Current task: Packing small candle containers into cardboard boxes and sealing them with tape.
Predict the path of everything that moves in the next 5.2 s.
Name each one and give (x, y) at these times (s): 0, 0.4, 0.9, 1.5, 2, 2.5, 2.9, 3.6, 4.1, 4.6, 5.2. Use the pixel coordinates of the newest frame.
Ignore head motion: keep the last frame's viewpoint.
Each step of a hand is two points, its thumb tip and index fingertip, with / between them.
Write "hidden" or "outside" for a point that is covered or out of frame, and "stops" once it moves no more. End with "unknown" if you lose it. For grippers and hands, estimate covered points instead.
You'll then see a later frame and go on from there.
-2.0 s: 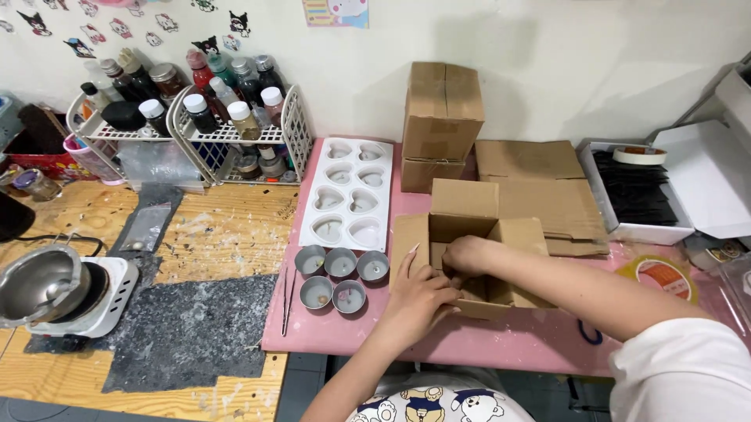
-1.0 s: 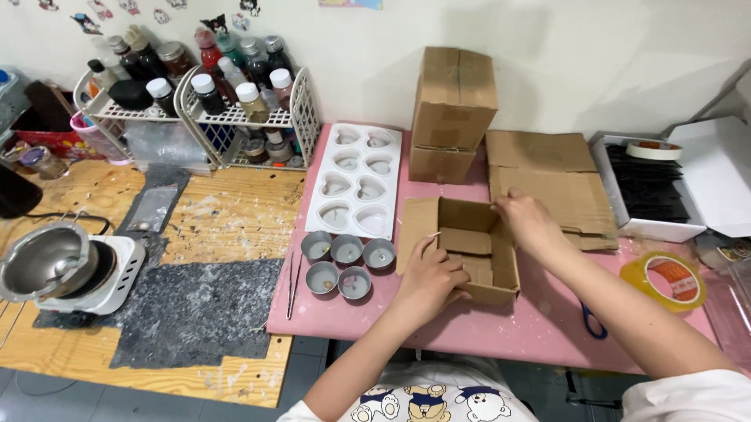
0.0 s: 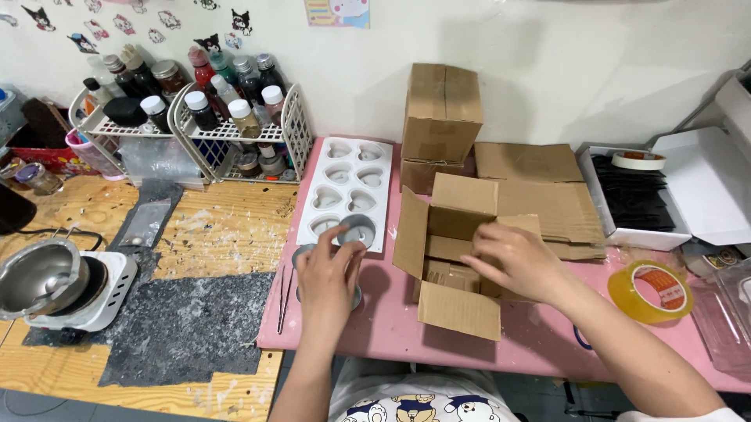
small grey candle tin: (357, 232) (454, 254) (460, 242) (437, 245) (450, 241) (456, 245) (444, 238) stops
small grey candle tin: (356, 298) (356, 298) (350, 292) (349, 299) (371, 277) (475, 234) (472, 240) (468, 248) (475, 244) stops
small grey candle tin: (341, 264) (341, 264) (341, 264) (341, 264) (341, 264) (341, 264) (341, 264) (342, 264) (343, 264) (372, 248) (469, 271)
left hand: (364, 259)/(362, 251) (444, 283)/(438, 269) (374, 282)/(368, 265) (360, 323)/(353, 284) (372, 301)/(368, 293) (453, 255)/(452, 238) (462, 263)/(457, 259) (394, 266)/(398, 241) (351, 280)/(333, 249) (391, 265)/(362, 225) (377, 286)/(349, 240)
right hand: (466, 267)/(482, 263) (445, 287)/(437, 222) (468, 260)/(450, 223) (456, 240)/(445, 225) (449, 241)/(449, 222) (477, 258)/(464, 219) (476, 250)/(468, 234) (471, 265)/(467, 235) (459, 304)/(459, 293) (460, 243)/(450, 231) (469, 258)/(467, 252)

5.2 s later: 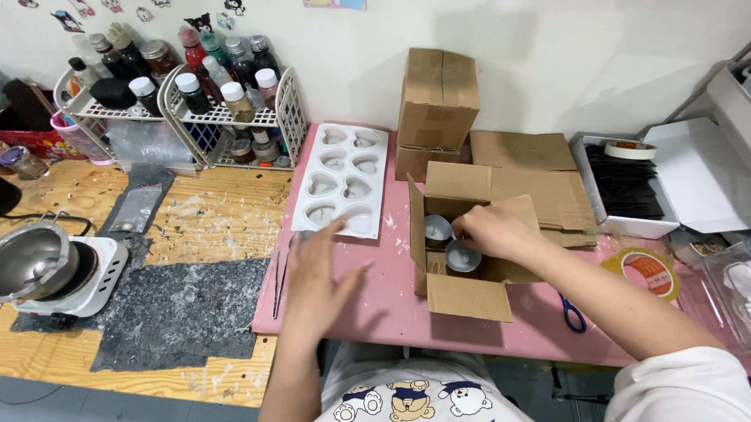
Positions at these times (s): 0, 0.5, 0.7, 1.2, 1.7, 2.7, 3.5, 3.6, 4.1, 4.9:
small grey candle tin: (464, 256) (452, 256) (454, 256) (460, 259) (460, 259) (460, 259) hidden hidden hidden (474, 275)
small grey candle tin: (299, 241) (304, 247) (303, 246) (313, 240) (508, 219) (507, 208) (445, 253) (445, 255) (444, 257) (441, 262)
left hand: (373, 267)/(344, 221) (323, 265)/(288, 234) (319, 248)/(280, 224) (329, 248)/(301, 241) (509, 253)/(496, 171) (469, 179)/(448, 158) (417, 190)/(412, 174) stops
right hand: (464, 243)/(462, 236) (454, 242)/(454, 231) (455, 240)/(454, 228) (466, 214)/(474, 207) (503, 252)/(503, 188) (505, 236)/(488, 187) (459, 275)/(432, 247) (459, 274)/(432, 245) (463, 275)/(439, 241) (471, 263)/(462, 265)

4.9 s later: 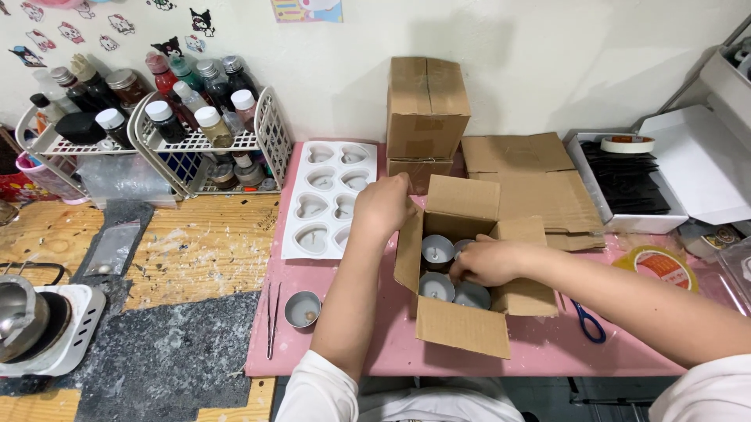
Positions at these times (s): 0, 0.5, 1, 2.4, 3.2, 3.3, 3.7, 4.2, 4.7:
brown cardboard box: (464, 267) (463, 268) (462, 269) (457, 274) (457, 272) (459, 276) (451, 262) (455, 279) (456, 305)
small grey candle tin: (472, 297) (487, 316) stops
left hand: (407, 207)/(403, 194) (407, 209)/(403, 195) (408, 209)/(405, 194) (425, 374)/(448, 300) (439, 312)/(435, 263) (446, 326)/(442, 258) (398, 286)/(364, 248) (380, 250)/(384, 215) (367, 355)/(371, 322)
right hand: (467, 280)/(459, 282) (458, 278)/(444, 270) (462, 286)/(451, 282) (489, 341)/(483, 278) (502, 294)/(497, 265) (482, 322)/(490, 251) (516, 289)/(544, 248) (573, 275)/(556, 236) (576, 320)/(513, 283)

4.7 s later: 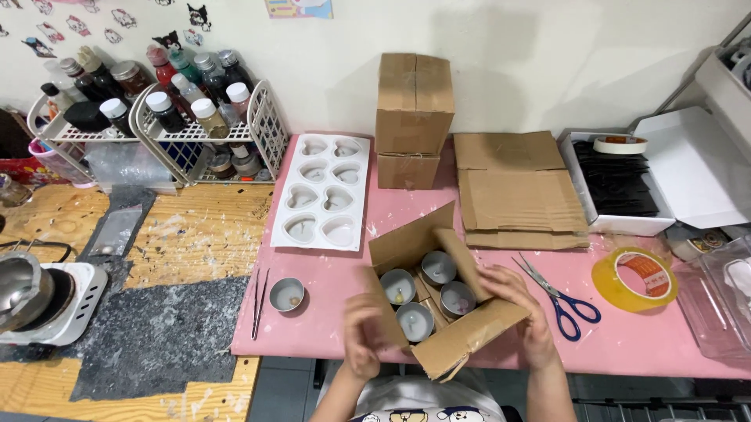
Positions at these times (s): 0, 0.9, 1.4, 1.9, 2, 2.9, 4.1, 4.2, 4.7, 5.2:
brown cardboard box: (434, 295) (443, 278) (446, 293) (448, 294) (445, 291) (441, 289) (443, 292) stops
left hand: (344, 338)/(351, 308) (412, 315)/(422, 290) (414, 261)/(418, 249) (425, 283)/(426, 276) (441, 303)/(437, 283) (443, 282)/(435, 275) (429, 277)/(435, 251) (431, 278)/(435, 252) (428, 270)/(433, 248) (435, 278)/(432, 247)
right hand: (542, 313)/(490, 277) (486, 300)/(490, 273) (462, 306)/(459, 295) (462, 286)/(465, 279) (458, 284)/(463, 279) (458, 285)/(459, 276) (452, 301)/(443, 280) (461, 296)/(454, 284) (458, 291)/(448, 283) (443, 269)/(445, 242)

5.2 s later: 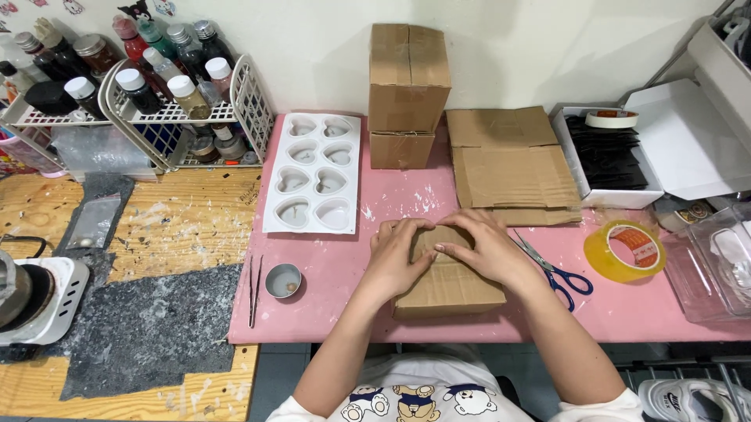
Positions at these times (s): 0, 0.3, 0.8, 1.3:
right hand: (442, 249)/(443, 221) (442, 250)/(443, 225) (458, 266)/(442, 225) (454, 270)/(441, 229)

